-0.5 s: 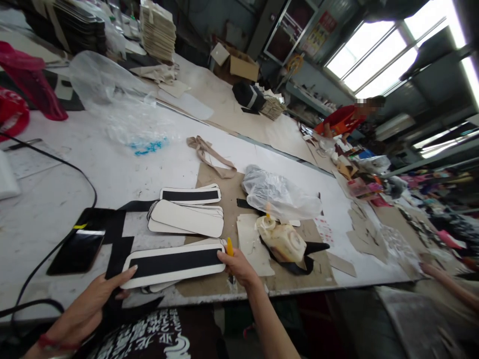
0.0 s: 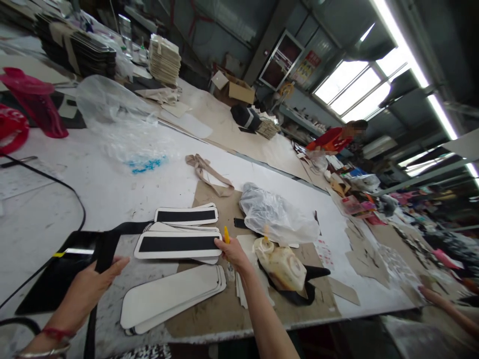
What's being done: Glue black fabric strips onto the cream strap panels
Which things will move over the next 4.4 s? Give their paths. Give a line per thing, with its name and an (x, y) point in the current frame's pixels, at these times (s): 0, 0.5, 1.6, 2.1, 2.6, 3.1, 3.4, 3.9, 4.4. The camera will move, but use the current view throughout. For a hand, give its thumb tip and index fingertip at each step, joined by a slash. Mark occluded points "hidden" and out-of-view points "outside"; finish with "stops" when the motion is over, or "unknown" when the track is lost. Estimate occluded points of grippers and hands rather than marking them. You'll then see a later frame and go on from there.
yellow-handled glue brush: (227, 237) (225, 218) (205, 300) (209, 309) (185, 297) (154, 298) (187, 296) (166, 303) (144, 300)
bunch of black fabric strips: hidden hidden hidden (115, 297) (107, 294) (114, 305) (130, 315) (99, 308) (112, 296)
cream panel with black strip: (178, 243) (189, 220) stops
black fabric strip: hidden hidden hidden hidden hidden (140, 288) (161, 296) (194, 318) (179, 294)
right hand: (215, 239)/(219, 245) (220, 219)/(223, 225) (200, 294)/(200, 299) (206, 303)/(202, 301) (172, 293)/(166, 300) (139, 297)/(144, 314) (180, 272)/(178, 277) (170, 306)/(170, 305) (147, 300)/(151, 295)

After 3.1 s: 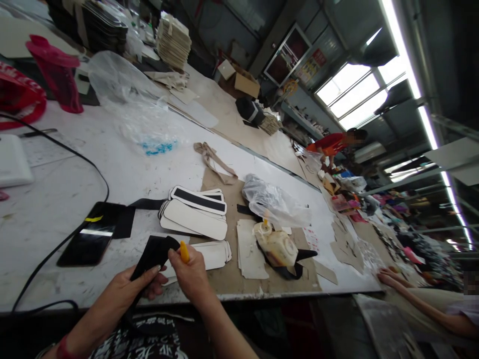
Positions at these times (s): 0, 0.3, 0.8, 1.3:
yellow-handled glue brush: (184, 253) (210, 254) (187, 263) (166, 262)
bunch of black fabric strips: (151, 257) (163, 266) (134, 262) (143, 255)
black fabric strip: (171, 246) (188, 253) (210, 275) (196, 258)
left hand: (161, 265)/(163, 276) (174, 277)/(171, 285) (148, 267)/(137, 281) (156, 261)/(146, 270)
right hand: (172, 251)/(177, 264) (204, 235)/(201, 241) (191, 266)/(190, 266) (168, 262)/(171, 259)

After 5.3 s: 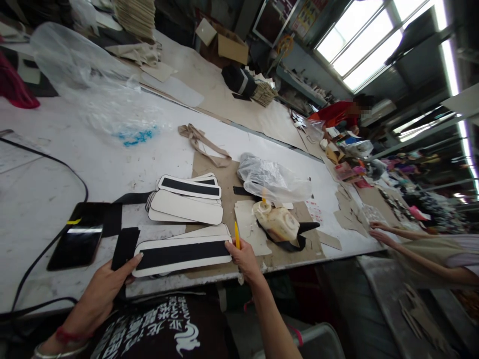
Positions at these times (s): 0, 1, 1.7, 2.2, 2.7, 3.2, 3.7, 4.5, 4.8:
yellow-handled glue brush: (237, 242) (237, 244) (237, 243) (241, 242) (239, 211) (230, 194) (230, 201) (217, 179) (199, 196)
bunch of black fabric strips: (125, 249) (117, 246) (118, 245) (117, 239) (116, 232) (132, 195) (144, 186) (164, 176) (164, 180)
cream strap panel: (183, 253) (179, 254) (179, 253) (179, 250) (187, 220) (189, 178) stops
black fabric strip: (183, 253) (179, 254) (179, 253) (179, 250) (187, 220) (189, 178) stops
left hand: (148, 257)/(141, 255) (143, 249)/(140, 243) (138, 248)/(132, 244) unknown
right hand: (226, 243)/(230, 248) (228, 243)/(230, 250) (226, 243)/(229, 250) (235, 236)/(230, 247) (229, 211)/(230, 217) (226, 197)/(227, 203) (229, 203)/(230, 205) (215, 181)/(220, 183) (203, 188)/(200, 186)

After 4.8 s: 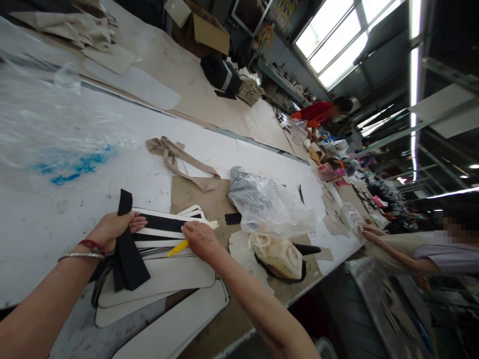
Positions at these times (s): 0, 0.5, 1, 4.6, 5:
yellow-handled glue brush: (182, 246) (182, 249) (179, 247) (294, 277) outside
bunch of black fabric strips: (125, 234) (127, 233) (129, 234) outside outside
left hand: (135, 215)/(142, 214) (131, 217)/(141, 213) (137, 215)/(140, 215) outside outside
right hand: (186, 234)/(181, 229) (190, 236)/(185, 230) (187, 236)/(181, 230) (286, 270)/(276, 276) outside

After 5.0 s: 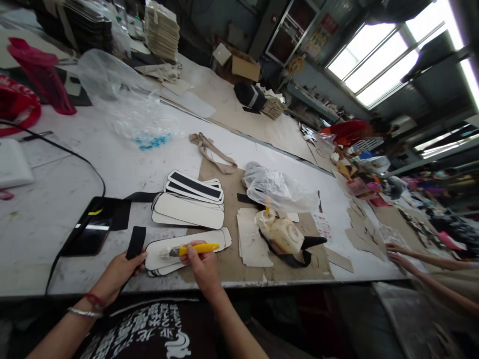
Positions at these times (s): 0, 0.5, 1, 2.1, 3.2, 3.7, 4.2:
yellow-handled glue brush: (193, 249) (192, 254) (229, 248) (187, 264) (185, 246) (209, 242) (247, 239)
bunch of black fabric strips: (136, 243) (136, 245) (137, 245) hidden (157, 252) (164, 259) (129, 261)
black fabric strip: hidden hidden hidden hidden (172, 243) (183, 254) (236, 247)
right hand: (191, 246)/(188, 247) (188, 253)/(185, 251) (226, 247)/(222, 241) (181, 265)/(179, 257) (175, 247)/(175, 260) (194, 238)/(199, 245) (239, 241)/(239, 246)

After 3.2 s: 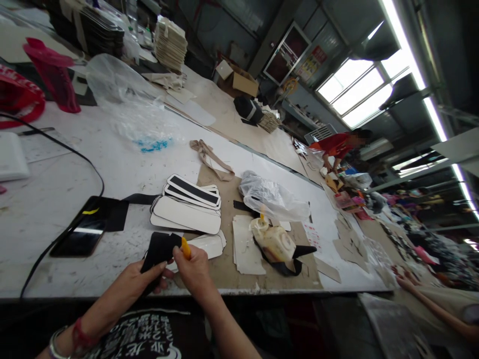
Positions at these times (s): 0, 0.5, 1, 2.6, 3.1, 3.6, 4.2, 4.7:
yellow-handled glue brush: (186, 249) (209, 246) (245, 244) (156, 251) (210, 255) (220, 248) stops
bunch of black fabric strips: (157, 254) (164, 261) (125, 264) (142, 246) (142, 246) (144, 245) (146, 244) (149, 244)
black fabric strip: (173, 245) (183, 257) (234, 251) (198, 252) (181, 260) (182, 258) stops
left hand: (170, 261)/(170, 273) (181, 270)/(177, 285) (148, 269)/(139, 271) (151, 255)/(148, 258) (152, 254)/(145, 261) unknown
right hand: (176, 249)/(175, 263) (195, 241)/(199, 248) (237, 245)/(237, 251) (158, 254)/(163, 253) (210, 258)/(212, 257) (217, 252)/(220, 253) stops

